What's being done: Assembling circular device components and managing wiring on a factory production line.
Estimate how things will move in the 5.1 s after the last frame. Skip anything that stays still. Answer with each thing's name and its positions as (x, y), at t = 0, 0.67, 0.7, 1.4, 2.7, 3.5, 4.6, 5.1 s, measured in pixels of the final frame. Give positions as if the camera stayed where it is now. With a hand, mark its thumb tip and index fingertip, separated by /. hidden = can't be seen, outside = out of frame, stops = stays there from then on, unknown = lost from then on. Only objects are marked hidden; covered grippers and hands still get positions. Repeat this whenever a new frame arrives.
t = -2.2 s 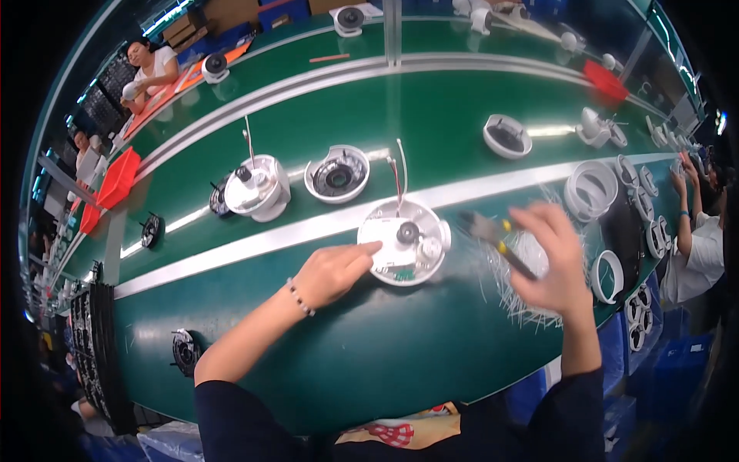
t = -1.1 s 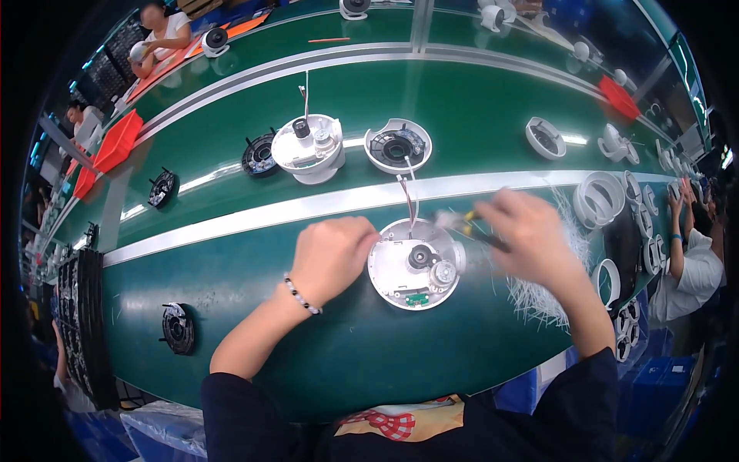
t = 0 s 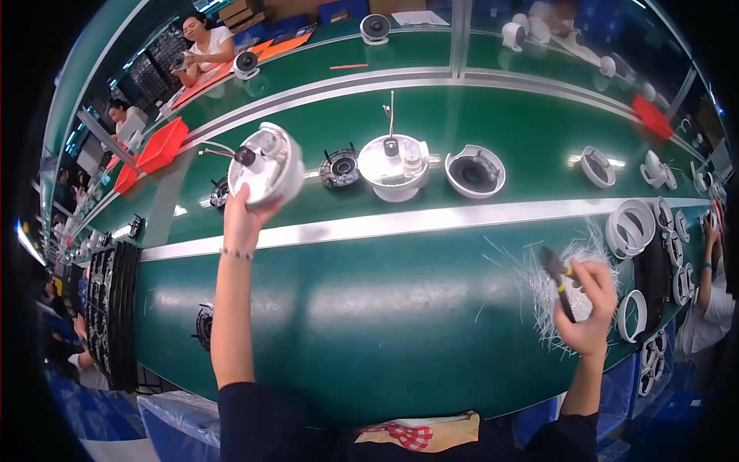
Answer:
black and yellow cutting pliers: (561, 278) (418, 127) (415, 130) (416, 134) (310, 377) stops
white camera housing with wires: (264, 166) (250, 172) stops
black round faceplate with circuit board: (341, 170) (341, 170) (341, 170) (341, 170) (283, 248) (246, 262) (203, 295) (203, 292)
white plastic ring shell: (632, 315) (632, 315) (632, 315) (632, 315) (632, 315) (314, 287) (193, 293) (187, 281)
left hand: (247, 183)/(260, 176) (339, 158)/(333, 141) (349, 154)/(344, 139) (373, 147)/(369, 148) (271, 243)/(285, 220) (239, 270)/(233, 249) (187, 276)/(224, 265) (186, 269)/(224, 261)
right hand: (568, 300)/(577, 258) (458, 131)/(428, 108) (451, 137)/(421, 113) (438, 146)/(418, 126) (473, 335)/(491, 324) (343, 329)/(344, 317) (225, 326)/(203, 261) (194, 314)/(217, 246)

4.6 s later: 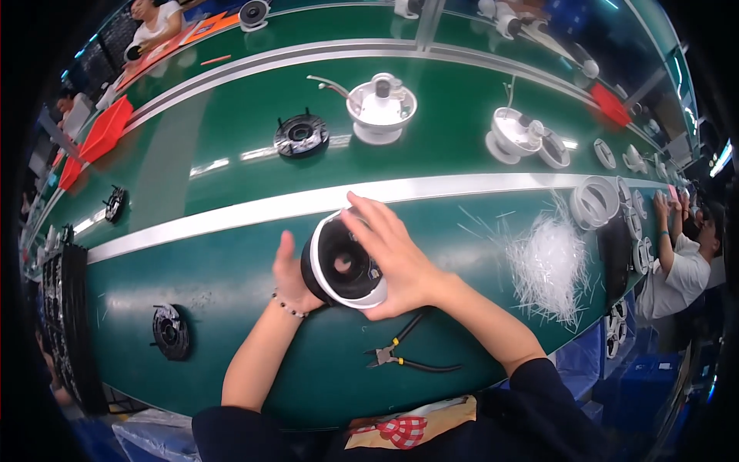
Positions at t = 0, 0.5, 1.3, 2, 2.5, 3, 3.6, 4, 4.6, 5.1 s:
black round faceplate with circuit board: (342, 263) (308, 265) (280, 270) (248, 278) (225, 263) (196, 249) (156, 175) stops
black round faceplate with circuit board: (301, 136) (301, 136) (301, 136) (301, 136) (301, 136) (301, 136) (301, 136) (301, 136) (198, 192) (131, 220)
white plastic ring shell: (350, 259) (341, 241) (281, 269) (250, 278) (226, 263) (195, 246) (156, 173) stops
white plastic ring shell: (597, 200) (597, 200) (597, 200) (597, 200) (597, 200) (597, 200) (597, 200) (550, 205) (322, 236) (240, 269)
left hand: (293, 241)/(349, 220) (275, 234)/(329, 218) (240, 236)/(306, 226) (237, 248)/(277, 242) (197, 251)/(244, 222) (174, 239)/(210, 213) (164, 161)/(165, 154) (309, 139)/(294, 123) (219, 205)/(215, 189) (170, 236)/(156, 213)
right hand: (363, 303)/(348, 211) (345, 294)/(362, 190) (292, 311)/(304, 216) (273, 318)/(269, 229) (237, 305)/(258, 214) (196, 285)/(228, 205) (476, 251)/(494, 235) (577, 193)/(581, 195) (288, 226)/(263, 209) (253, 310)/(230, 262)

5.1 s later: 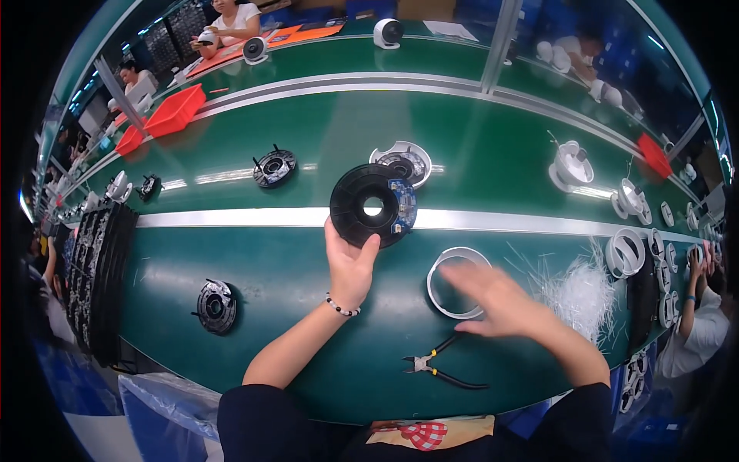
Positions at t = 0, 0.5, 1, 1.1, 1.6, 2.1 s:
black round faceplate with circuit board: (373, 207) (387, 223) (398, 257) (400, 257) (415, 254) (427, 248)
white plastic ring shell: (460, 283) (457, 243) (402, 259) (404, 258) stops
left hand: (377, 235)/(351, 204) (386, 250)/(359, 214) (351, 229)/(398, 230) (353, 228)/(399, 231) (356, 229)/(412, 232) (380, 235)/(417, 228)
right hand: (465, 324)/(451, 276) (445, 280)/(484, 206) (394, 296)/(431, 213) (395, 294)/(431, 213) (391, 291)/(435, 217) (397, 294)/(440, 213)

